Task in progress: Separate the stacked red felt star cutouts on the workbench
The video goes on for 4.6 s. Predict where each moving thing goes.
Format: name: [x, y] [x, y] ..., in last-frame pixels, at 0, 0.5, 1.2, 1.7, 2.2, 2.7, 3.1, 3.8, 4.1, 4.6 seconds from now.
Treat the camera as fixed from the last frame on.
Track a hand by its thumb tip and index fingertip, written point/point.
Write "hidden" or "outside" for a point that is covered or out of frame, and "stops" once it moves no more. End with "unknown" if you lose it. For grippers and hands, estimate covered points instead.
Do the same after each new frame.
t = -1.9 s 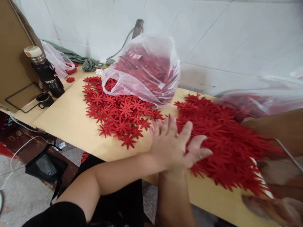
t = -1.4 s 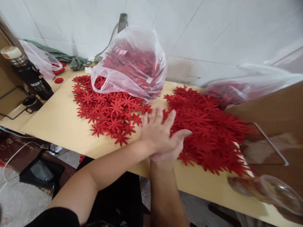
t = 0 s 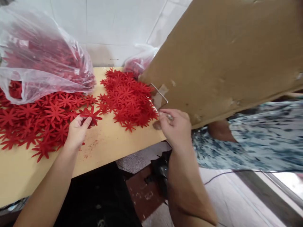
stack of red felt star cutouts: [91, 116] [91, 114] [110, 121] [103, 124] [104, 122] [103, 122] [103, 124] [106, 124] [104, 125] [98, 125]
left hand: [92, 117]/[92, 118] [91, 119]/[92, 116] [100, 127]/[102, 116] [106, 126]/[107, 122] [102, 123]/[103, 123] [101, 124]/[103, 124] [104, 127]/[105, 127] [104, 126]/[102, 120] [100, 126]/[101, 117] [97, 122]/[96, 121]
right hand: [161, 114]/[159, 112] [160, 119]/[162, 117] [108, 122]/[109, 123] [102, 124]/[99, 123] [165, 118]/[169, 121] unknown

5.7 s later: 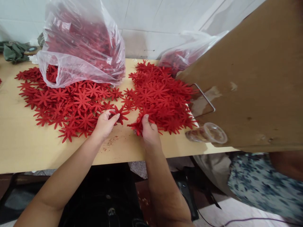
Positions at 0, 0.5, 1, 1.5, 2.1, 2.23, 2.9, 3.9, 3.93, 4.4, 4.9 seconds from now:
stack of red felt star cutouts: [120, 114] [119, 116] [120, 117] [120, 117] [122, 118] [122, 118] [124, 119] [124, 120] stops
thin bunch of red felt star cutouts: [138, 124] [136, 119] [139, 119] [159, 115] [166, 106] [169, 103] [184, 87] [187, 86] [187, 85] [182, 87] [177, 89]
left hand: [120, 115]/[118, 114] [120, 117]/[119, 115] [120, 118]/[120, 116] [121, 117]/[121, 116] [123, 119]/[124, 117] [123, 119]/[124, 117] [124, 120]/[125, 118] [125, 120]/[126, 119] stops
right hand: [143, 115]/[136, 124] [142, 117]/[139, 118] [144, 114]/[142, 118] [168, 104]/[157, 114] [165, 103]/[170, 100] [171, 97]/[172, 98] [184, 85]/[182, 93] [178, 84]/[180, 93] [180, 84]/[181, 93] [176, 89]/[182, 90] [176, 86]/[179, 89]

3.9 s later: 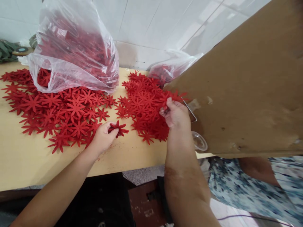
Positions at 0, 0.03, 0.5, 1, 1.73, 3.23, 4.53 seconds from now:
stack of red felt star cutouts: [119, 129] [119, 129] [119, 129] [120, 130] [119, 129] [134, 125] [135, 126]
thin bunch of red felt star cutouts: [174, 98] [175, 98] [170, 99] [166, 101] [171, 100] hidden hidden
right hand: [167, 97]/[169, 104] [168, 96]/[169, 105] [165, 100]/[170, 102] [165, 98]/[168, 100] [172, 99]/[175, 96] [133, 120]/[132, 122] [137, 118]/[135, 125]

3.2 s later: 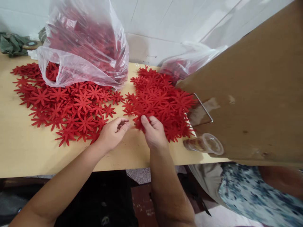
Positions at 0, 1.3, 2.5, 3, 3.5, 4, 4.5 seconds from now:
stack of red felt star cutouts: [143, 122] [144, 124] [118, 115] [124, 120] [124, 122] [125, 117] [126, 118]
red felt star cutout: hidden hidden [136, 124] [134, 125] [132, 125] [145, 125] [183, 101]
left hand: [129, 124]/[130, 122] [128, 123]/[130, 125] [116, 116]/[117, 115] [126, 120]/[126, 120] [125, 122]/[123, 118] [122, 119]/[119, 115] [123, 119]/[120, 115]
right hand: [142, 116]/[140, 119] [146, 115]/[143, 123] [137, 121]/[140, 125] [133, 123]/[132, 120] [134, 122]/[131, 120] [144, 122]/[147, 120] [176, 102]/[186, 92]

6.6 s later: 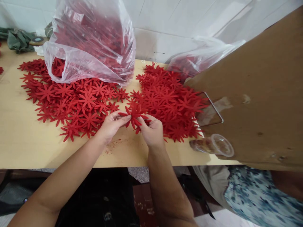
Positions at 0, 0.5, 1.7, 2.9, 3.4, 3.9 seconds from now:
stack of red felt star cutouts: [133, 116] [127, 113] [130, 118] [131, 117] [132, 120] [133, 121]
red felt star cutout: [141, 121] [146, 120] [189, 101] hidden hidden hidden
thin bunch of red felt star cutouts: hidden hidden hidden [157, 120] [159, 119] [173, 108]
left hand: [132, 117]/[129, 116] [126, 112]/[123, 113] [129, 115]/[127, 116] [133, 118]/[130, 117] [133, 120]/[131, 119] [133, 121]/[132, 121]
right hand: [135, 117]/[133, 119] [143, 120]/[142, 119] [186, 94]/[189, 102] [158, 112]/[156, 125] [159, 113]/[160, 118] [186, 101]/[167, 109]

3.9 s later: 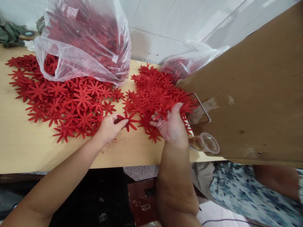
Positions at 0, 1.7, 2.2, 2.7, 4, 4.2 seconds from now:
stack of red felt star cutouts: [128, 121] [128, 121] [128, 121] [127, 121] [159, 111] [149, 114]
thin bunch of red felt star cutouts: [167, 108] [181, 91] [186, 84] hidden hidden hidden
left hand: [128, 121]/[127, 121] [128, 122]/[128, 122] [128, 121]/[127, 122] [128, 121]/[126, 122] [130, 126]/[131, 129] [130, 123]/[131, 126]
right hand: [179, 102]/[161, 109] [177, 89]/[181, 91] [213, 70]/[180, 81] [174, 87]/[178, 79] [158, 105]/[161, 117] [150, 107]/[151, 116]

